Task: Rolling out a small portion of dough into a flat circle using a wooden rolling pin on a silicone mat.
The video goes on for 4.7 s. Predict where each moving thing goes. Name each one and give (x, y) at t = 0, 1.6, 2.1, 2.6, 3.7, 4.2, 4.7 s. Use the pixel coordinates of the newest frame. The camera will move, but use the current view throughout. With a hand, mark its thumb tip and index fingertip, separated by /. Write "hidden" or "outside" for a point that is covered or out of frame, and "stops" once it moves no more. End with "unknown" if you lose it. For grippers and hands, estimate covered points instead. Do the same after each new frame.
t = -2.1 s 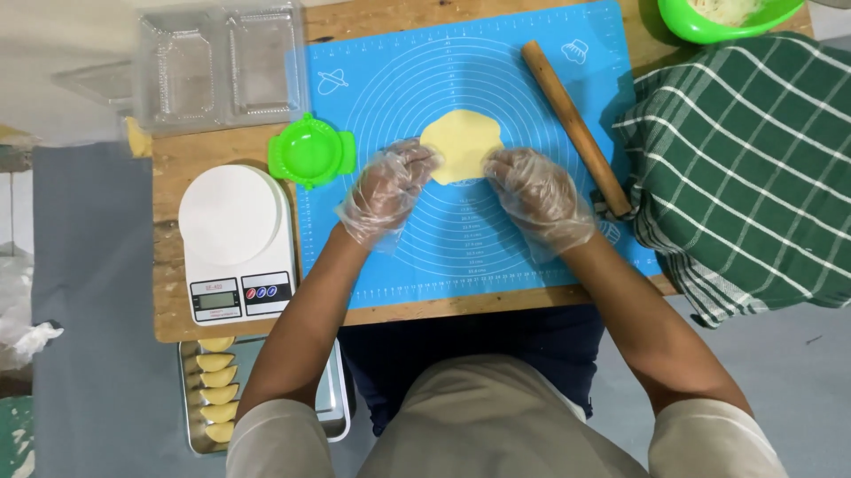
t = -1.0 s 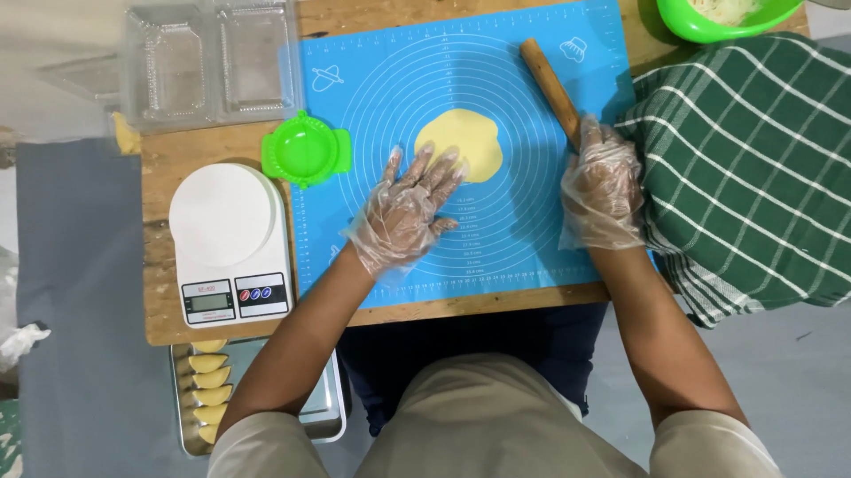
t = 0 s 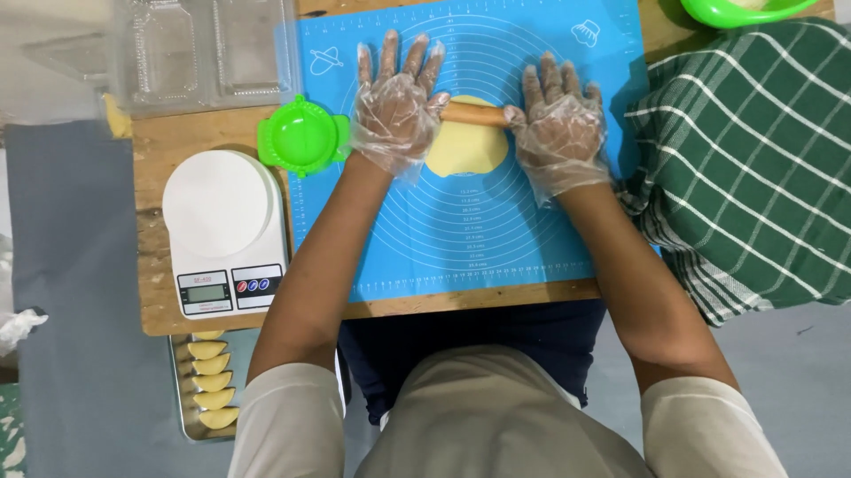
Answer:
wooden rolling pin: (481, 116) (472, 138) (477, 149) (473, 161) (464, 134) (456, 139) (467, 147)
left hand: (446, 93)/(439, 43) (401, 141)/(417, 104) (413, 150)/(425, 115) (426, 161)/(430, 123) (396, 133)/(402, 123) (393, 166)/(407, 135) (409, 197)/(424, 169)
right hand: (506, 106)/(529, 64) (585, 109)/(542, 91) (510, 163)/(510, 120) (509, 157)/(522, 110) (502, 110)/(510, 104) (491, 110)/(495, 63) (499, 125)/(506, 76)

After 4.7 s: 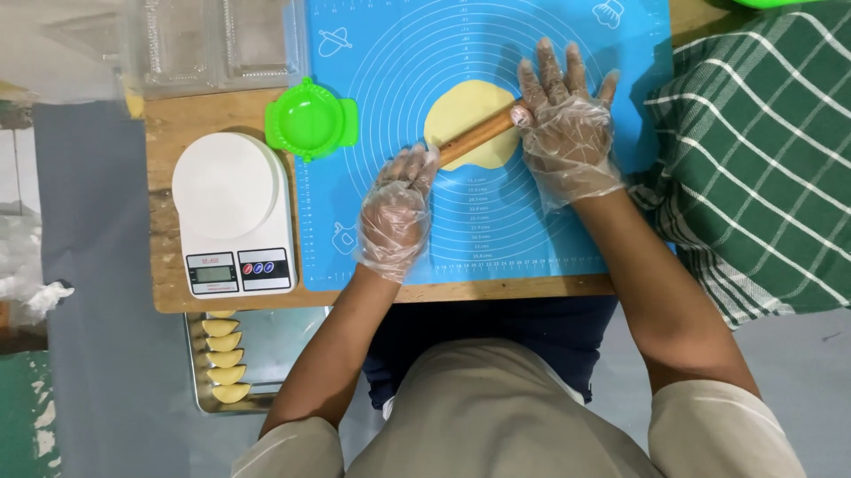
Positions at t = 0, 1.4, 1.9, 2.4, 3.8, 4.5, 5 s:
wooden rolling pin: (480, 133) (493, 97) (498, 125) (499, 140) (487, 112) (485, 135) (486, 142)
left hand: (420, 184)/(436, 155) (456, 101)/(445, 52) (450, 128)/(460, 89) (452, 147)/(458, 114) (438, 101)/(444, 64) (435, 160)/(438, 122) (441, 137)/(434, 91)
right hand: (516, 110)/(524, 59) (539, 75)/(554, 26) (534, 151)/(566, 97) (542, 156)/(553, 117) (524, 118)/(534, 71) (527, 152)/(533, 109) (527, 125)/(547, 78)

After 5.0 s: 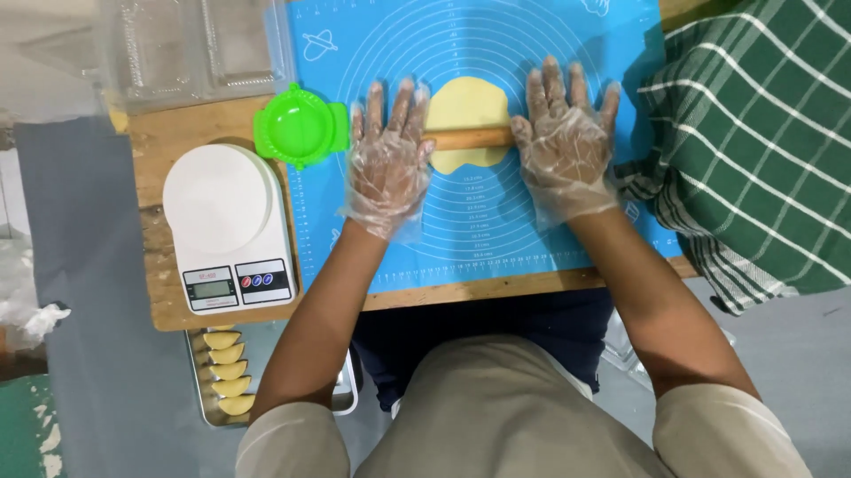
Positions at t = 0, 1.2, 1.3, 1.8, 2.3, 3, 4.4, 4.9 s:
wooden rolling pin: (476, 137) (473, 124) (467, 106) (484, 129) (485, 139) (494, 159) (505, 115) (518, 148)
left hand: (430, 135)/(421, 88) (415, 133)/(417, 108) (421, 130)/(416, 106) (424, 152)/(434, 120) (442, 151)/(440, 107) (432, 162)/(428, 134) (480, 112)/(471, 56) (467, 169)/(477, 125)
right hand: (517, 117)/(534, 69) (520, 82)/(534, 41) (511, 72)/(528, 25) (520, 138)/(546, 80) (521, 107)/(540, 61) (542, 163)/(557, 126) (587, 62)/(595, 15) (537, 173)/(577, 114)

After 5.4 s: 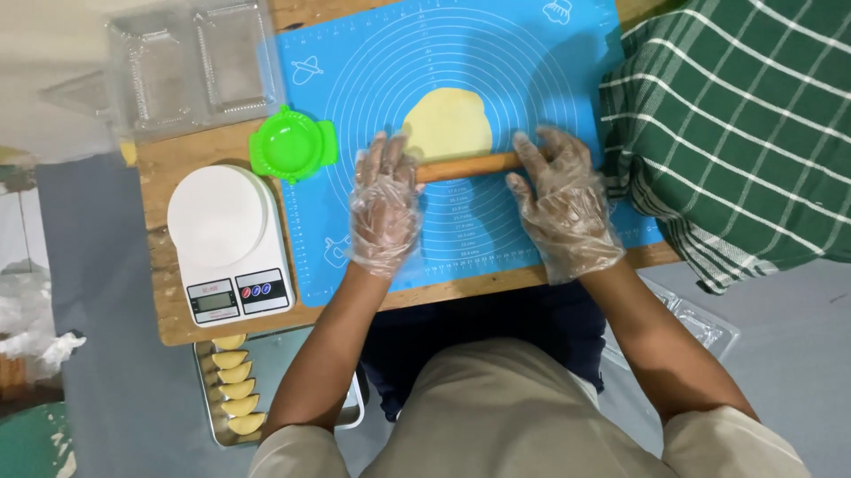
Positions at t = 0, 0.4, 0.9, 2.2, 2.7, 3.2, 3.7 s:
wooden rolling pin: (471, 166) (445, 145) (436, 114) (434, 83) (460, 134) (467, 110) (463, 92)
left hand: (418, 180)/(417, 150) (404, 141)/(375, 100) (390, 70)/(362, 29) (332, 34)/(373, 21) (434, 150)/(416, 120) (447, 82)/(424, 29) (434, 56)/(409, 3)
right hand: (511, 176)/(521, 136) (483, 133)/(482, 87) (460, 73)/(478, 27) (467, 16)/outside (487, 89)/(505, 45) (470, 50)/outside (465, 10)/outside

